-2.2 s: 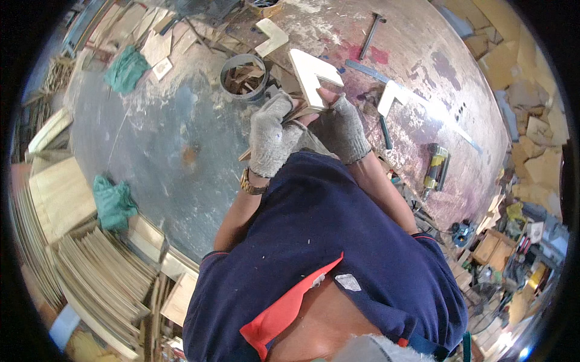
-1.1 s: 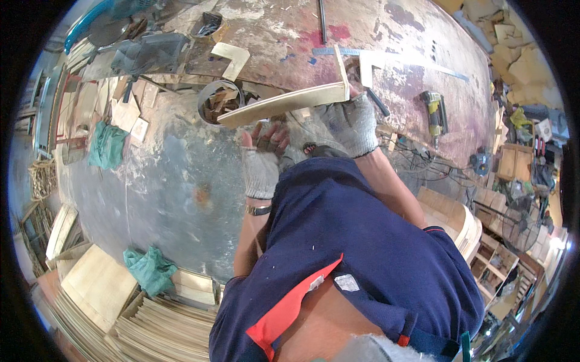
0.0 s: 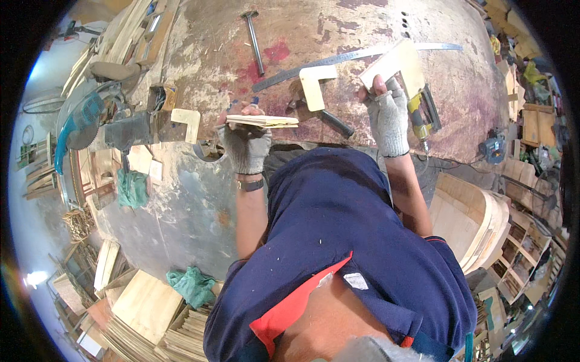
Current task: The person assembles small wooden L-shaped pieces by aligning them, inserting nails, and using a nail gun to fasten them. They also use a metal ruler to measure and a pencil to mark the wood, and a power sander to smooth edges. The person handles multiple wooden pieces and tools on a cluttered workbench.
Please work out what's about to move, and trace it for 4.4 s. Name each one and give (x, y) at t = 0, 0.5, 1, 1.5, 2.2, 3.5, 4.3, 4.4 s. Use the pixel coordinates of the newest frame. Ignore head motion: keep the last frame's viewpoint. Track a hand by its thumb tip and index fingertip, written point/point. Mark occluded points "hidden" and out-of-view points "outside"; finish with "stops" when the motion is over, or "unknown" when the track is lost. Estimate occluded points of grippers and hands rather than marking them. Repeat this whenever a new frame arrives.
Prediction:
L-shaped wooden piece: (399, 62) (368, 83) (371, 76) (365, 95) (369, 91) stops
straight plywood strip: (262, 120) (271, 92) (265, 78) (270, 81) (246, 122) (370, 120) (356, 293) (352, 304)
left hand: (219, 112)/(238, 104) (223, 76)/(242, 69) (223, 62)/(245, 60) (252, 64)/(256, 71) (221, 129)/(224, 130) (330, 88)/(342, 93) (346, 285)/(367, 283) (344, 296)/(360, 297)
right hand: (378, 74)/(370, 75) (360, 102)/(365, 104) (306, 106)/(313, 92) (363, 111)/(375, 112) (371, 121)/(378, 118) (407, 155)/(393, 148) (357, 308)/(352, 302) (353, 317)/(348, 311)

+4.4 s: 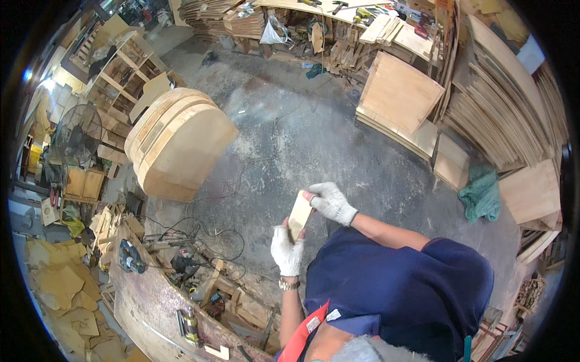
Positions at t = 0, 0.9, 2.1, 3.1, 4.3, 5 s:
straight plywood strip: (299, 215) (279, 42) (276, 21) stops
yellow and black nail gun: (311, 3) (311, 3) (311, 7) (300, 6) stops
left hand: (305, 230)/(285, 217) (276, 41)/(282, 45) (285, 20)/(287, 16) (286, 20)/(286, 20) stops
right hand: (304, 195)/(309, 201) (320, 46)/(319, 52) (312, 12)/(316, 8) (303, 11)/(304, 11) stops

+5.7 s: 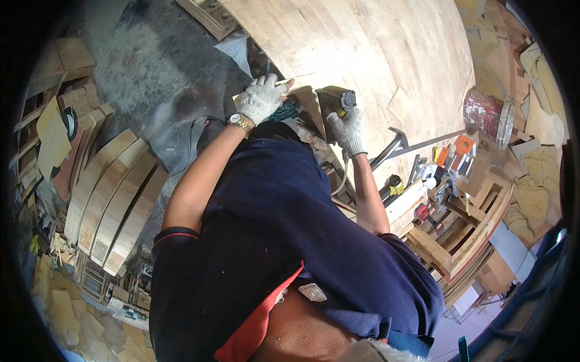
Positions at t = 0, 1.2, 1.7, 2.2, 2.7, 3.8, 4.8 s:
L-shaped wooden piece: hidden hidden hidden (195, 334) (195, 334) (191, 325) (197, 348)
straight plywood strip: (275, 90) (194, 193) (191, 286) (229, 329) (225, 331) (211, 344) (199, 335)
yellow and black nail gun: (340, 101) (320, 201) hidden hidden hidden hidden hidden
left hand: (284, 97)/(292, 81) (207, 220)/(192, 209) (223, 308)/(222, 303) (228, 335)/(226, 332) (233, 342)/(227, 338) (212, 348)/(211, 345) (200, 339)/(199, 336)
right hand: (329, 114)/(331, 107) (193, 194)/(187, 181) (175, 290)/(172, 286) (216, 312)/(210, 312) (223, 330)/(223, 328) (192, 320)/(190, 317) (197, 343)/(196, 341)

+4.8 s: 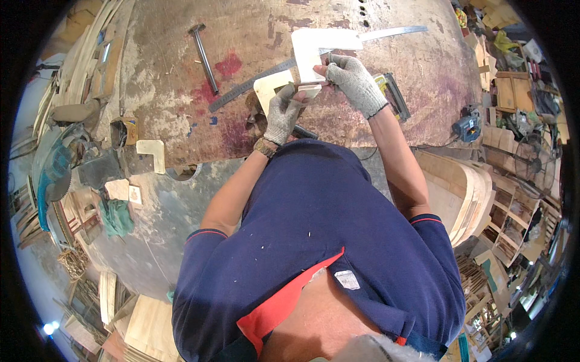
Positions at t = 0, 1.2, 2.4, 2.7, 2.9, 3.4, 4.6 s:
L-shaped wooden piece: (314, 44) (326, 47) (307, 131) (327, 142) (380, 172) (420, 166) (429, 117)
straight plywood strip: (306, 92) (282, 107) (231, 119) stops
left hand: (302, 92)/(306, 90) (267, 84)/(271, 90) (286, 131)/(295, 119) (318, 134)/(318, 125) (366, 163)/(370, 153) (414, 154)/(413, 147) (419, 159)/(411, 150)
right hand: (315, 67)/(319, 73) (328, 67)/(328, 73) (320, 135)/(308, 143) (369, 176)/(356, 175) (392, 201)/(382, 197) (416, 233)/(409, 229) (474, 121)/(474, 118)

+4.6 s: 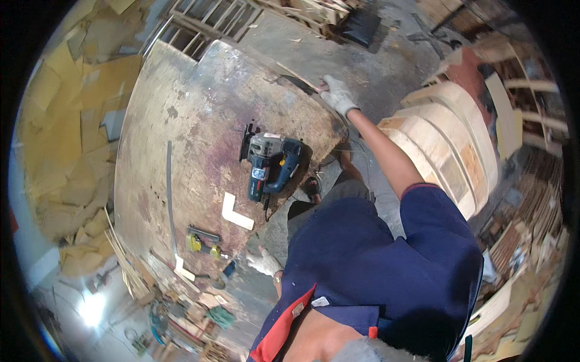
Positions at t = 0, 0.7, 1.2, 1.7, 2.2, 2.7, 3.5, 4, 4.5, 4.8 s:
L-shaped wooden piece: (232, 214) (232, 214) (232, 214) (232, 214) (232, 214) (232, 214) (232, 214) (232, 214) (224, 222) (221, 234)
blue angle grinder: (301, 85) (293, 70) (336, 115) (249, 185) (232, 195) (242, 190) (236, 185) (249, 194) (240, 186) (237, 201)
left hand: (258, 246)/(243, 249) (287, 248)/(271, 254) (321, 200)/(299, 175) (304, 211)/(279, 181) (285, 209)/(263, 185) (254, 204)/(256, 202) (290, 200)/(265, 185) (258, 198)/(251, 201) (244, 219)/(237, 229) (241, 230)/(238, 238)
right hand: (317, 90)/(320, 80) (308, 81)/(313, 74) (330, 132)/(326, 123) (260, 169)/(254, 181) (232, 168)/(237, 182) (242, 165)/(241, 173) (235, 156)/(241, 173) (248, 186)/(248, 175) (254, 197)/(251, 172) (252, 206)/(247, 185)

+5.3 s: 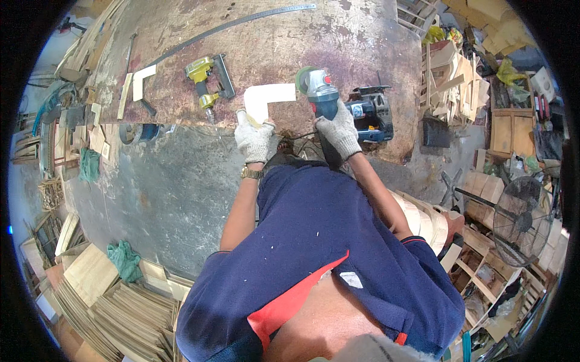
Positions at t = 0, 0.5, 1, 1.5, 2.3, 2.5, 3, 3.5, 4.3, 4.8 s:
L-shaped wooden piece: (260, 96) (264, 95) (265, 94) (265, 96) (269, 93) (268, 92) (266, 92) (282, 91) (304, 127) (327, 113)
blue angle grinder: (324, 101) (323, 101) (323, 101) (322, 102) (325, 101) (324, 101) (330, 101) (388, 131) (399, 134) (397, 100)
left hand: (271, 119)/(251, 118) (273, 120)/(255, 118) (274, 117)/(256, 116) (274, 118)/(257, 116) (278, 115)/(262, 113) (278, 115)/(261, 113) (277, 114)/(260, 112) (287, 113)/(270, 111) (302, 143)/(299, 148) (323, 131)/(315, 131)
right hand: (317, 119)/(330, 105) (318, 119)/(331, 104) (318, 119)/(332, 104) (318, 120)/(331, 106) (319, 120)/(332, 105) (319, 120)/(333, 106) (323, 118)/(336, 109) (383, 130)/(381, 128) (396, 148)/(387, 151) (393, 123)/(399, 124)

